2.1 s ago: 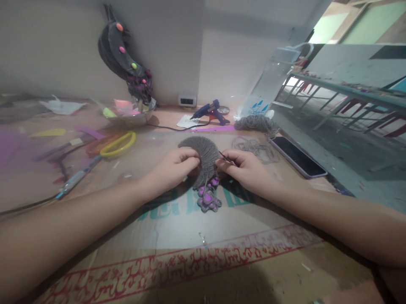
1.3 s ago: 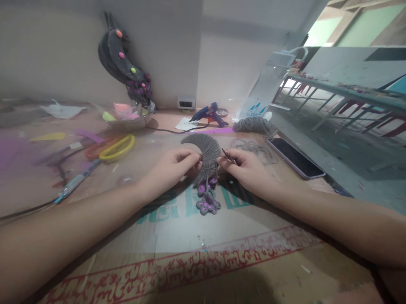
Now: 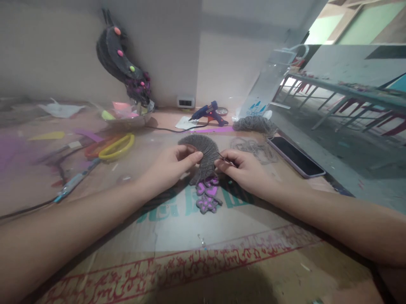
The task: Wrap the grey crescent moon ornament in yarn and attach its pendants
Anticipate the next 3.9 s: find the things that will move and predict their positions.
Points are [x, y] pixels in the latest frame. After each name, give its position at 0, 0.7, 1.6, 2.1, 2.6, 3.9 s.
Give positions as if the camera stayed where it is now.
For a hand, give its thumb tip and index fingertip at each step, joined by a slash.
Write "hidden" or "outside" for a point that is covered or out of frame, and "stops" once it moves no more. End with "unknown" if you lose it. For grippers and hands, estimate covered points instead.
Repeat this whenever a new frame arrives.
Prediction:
small dark thread snips: [227, 160] [226, 164] [224, 166] [221, 164] [219, 166] [224, 153]
left hand: [205, 154]/[198, 162] [206, 156]/[194, 172] [206, 156]/[194, 171] [203, 157]/[193, 170] [206, 160]/[195, 172] [204, 154]/[194, 168]
right hand: [214, 162]/[220, 171] [214, 167]/[223, 175] [212, 173]/[212, 167] [220, 168]/[214, 160] [220, 167]/[215, 162] [223, 154]/[217, 158]

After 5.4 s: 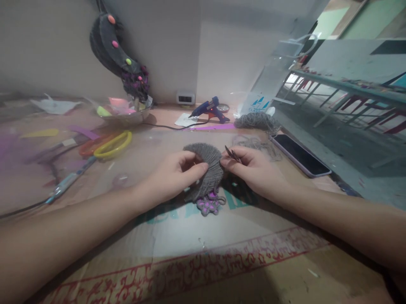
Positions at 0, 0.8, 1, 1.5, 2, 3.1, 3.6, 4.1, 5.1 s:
small dark thread snips: [234, 156] [237, 156] [238, 154] [235, 157] [229, 152] [223, 163] stops
left hand: [208, 166]/[205, 175] [210, 163]/[204, 167] [208, 164]/[204, 158] [210, 168]/[215, 144] [205, 168]/[215, 146] [208, 172]/[220, 151] stops
right hand: [218, 160]/[223, 168] [221, 159]/[228, 167] [222, 156]/[228, 166] [218, 159]/[225, 169] [229, 156]/[222, 145] [225, 163]/[223, 159] [225, 163]/[223, 159] stops

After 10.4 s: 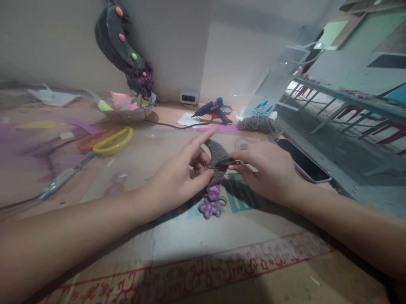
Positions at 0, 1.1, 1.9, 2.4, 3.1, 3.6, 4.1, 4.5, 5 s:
left hand: [210, 171]/[215, 130] [209, 172]/[221, 139] [209, 174]/[223, 142] [209, 174]/[223, 141] [209, 172]/[220, 140] [209, 173]/[222, 142] [210, 173]/[224, 142] [210, 175]/[225, 145] [210, 173]/[223, 142]

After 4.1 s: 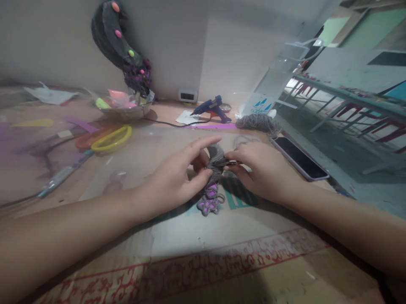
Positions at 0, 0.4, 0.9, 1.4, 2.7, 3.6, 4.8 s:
left hand: [208, 171]/[222, 140] [208, 173]/[223, 143] [208, 171]/[221, 140] [208, 170]/[221, 140] [209, 171]/[222, 142] [209, 169]/[216, 132] [211, 154]/[201, 170]
right hand: [228, 163]/[225, 162] [228, 163]/[225, 163] [228, 164]/[226, 162] [229, 164]/[225, 162] [228, 164]/[226, 162] [228, 163]/[229, 155] [219, 164]/[225, 174]

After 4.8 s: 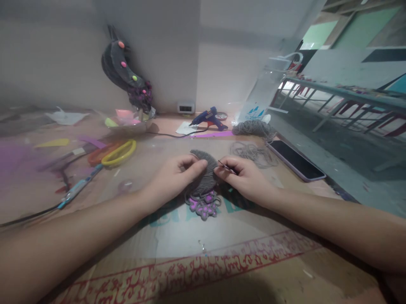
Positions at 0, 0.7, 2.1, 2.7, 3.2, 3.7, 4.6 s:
small dark thread snips: [226, 168] [228, 166] [230, 162] [230, 160] [221, 168] stops
left hand: [206, 162]/[199, 176] [203, 170]/[202, 178] [207, 169]/[203, 177] [210, 175]/[215, 159] [206, 174]/[212, 155] [205, 176]/[212, 157] [205, 177]/[213, 159]
right hand: [214, 170]/[221, 179] [215, 167]/[222, 176] [218, 163]/[228, 176] [218, 161]/[222, 169] [223, 172]/[213, 165] [223, 170]/[214, 164] [222, 171]/[216, 168]

